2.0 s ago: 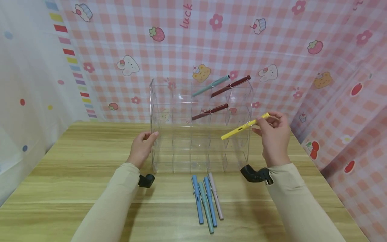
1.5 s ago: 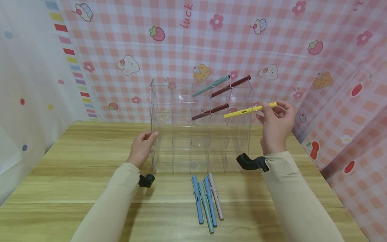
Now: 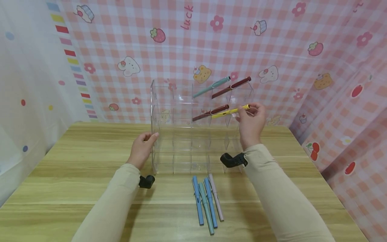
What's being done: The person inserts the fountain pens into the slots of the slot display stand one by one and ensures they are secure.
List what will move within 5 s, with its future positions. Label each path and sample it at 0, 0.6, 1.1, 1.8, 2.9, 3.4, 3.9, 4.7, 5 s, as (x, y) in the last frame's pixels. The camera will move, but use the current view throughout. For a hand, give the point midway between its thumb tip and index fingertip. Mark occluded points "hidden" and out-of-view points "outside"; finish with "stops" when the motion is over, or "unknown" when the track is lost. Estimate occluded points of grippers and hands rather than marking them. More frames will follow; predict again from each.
right hand: (240, 106) (239, 106) (240, 107) (242, 133) (216, 168) (211, 173) (208, 176) (208, 178) (209, 180)

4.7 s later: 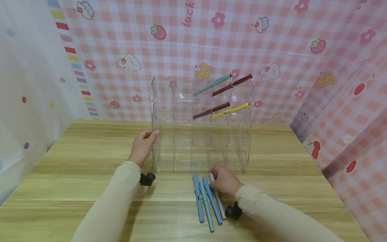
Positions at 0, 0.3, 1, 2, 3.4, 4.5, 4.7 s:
pale pink fountain pen: (218, 196) (218, 197) (222, 192) (221, 149) (215, 131) (211, 134) (211, 135)
right hand: (208, 176) (209, 178) (213, 168) (227, 130) (228, 124) (220, 129) (220, 129)

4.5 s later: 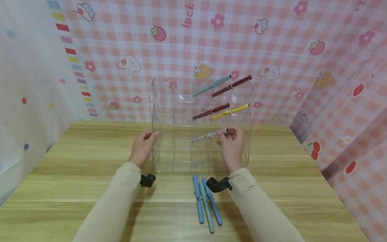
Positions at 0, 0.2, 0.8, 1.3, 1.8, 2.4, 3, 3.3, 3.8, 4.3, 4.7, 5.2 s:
blue fountain pen: (212, 202) (212, 202) (212, 202) (212, 202) (212, 202) (212, 202) (212, 202) (212, 200) (215, 202) (219, 196) (224, 183) (233, 161)
right hand: (220, 129) (220, 130) (220, 132) (223, 142) (215, 162) (206, 176) (203, 180) (203, 180) (203, 182) (210, 172) (220, 160) (237, 142)

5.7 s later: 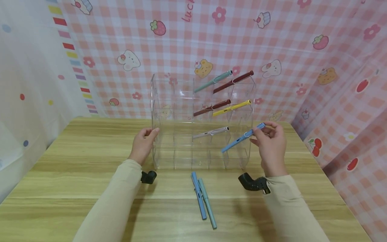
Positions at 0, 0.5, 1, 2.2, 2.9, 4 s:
blue fountain pen: (244, 138) (248, 127) (241, 128) (230, 132) stops
right hand: (255, 125) (262, 121) (253, 124) (241, 127) (241, 128) (224, 157)

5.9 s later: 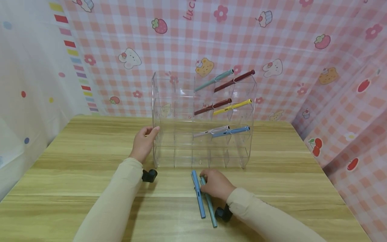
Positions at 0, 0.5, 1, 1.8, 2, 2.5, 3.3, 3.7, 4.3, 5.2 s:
teal fountain pen: (209, 202) (210, 201) (215, 191) (220, 166) (221, 158) (223, 148) (216, 149) (212, 152) (211, 154) (210, 155)
right hand: (200, 181) (201, 180) (208, 166) (225, 146) (230, 143) (236, 139) (227, 144) (223, 147) (219, 149) (220, 152)

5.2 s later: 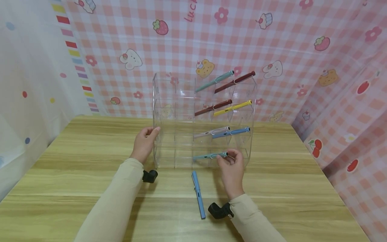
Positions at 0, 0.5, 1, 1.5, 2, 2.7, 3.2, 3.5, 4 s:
blue fountain pen: (199, 195) (199, 195) (199, 195) (199, 195) (199, 195) (201, 197) (202, 197) (209, 194) (228, 175)
right hand: (221, 153) (222, 162) (208, 171) (197, 173) (192, 173) (192, 177) (193, 172) (204, 167) (231, 153)

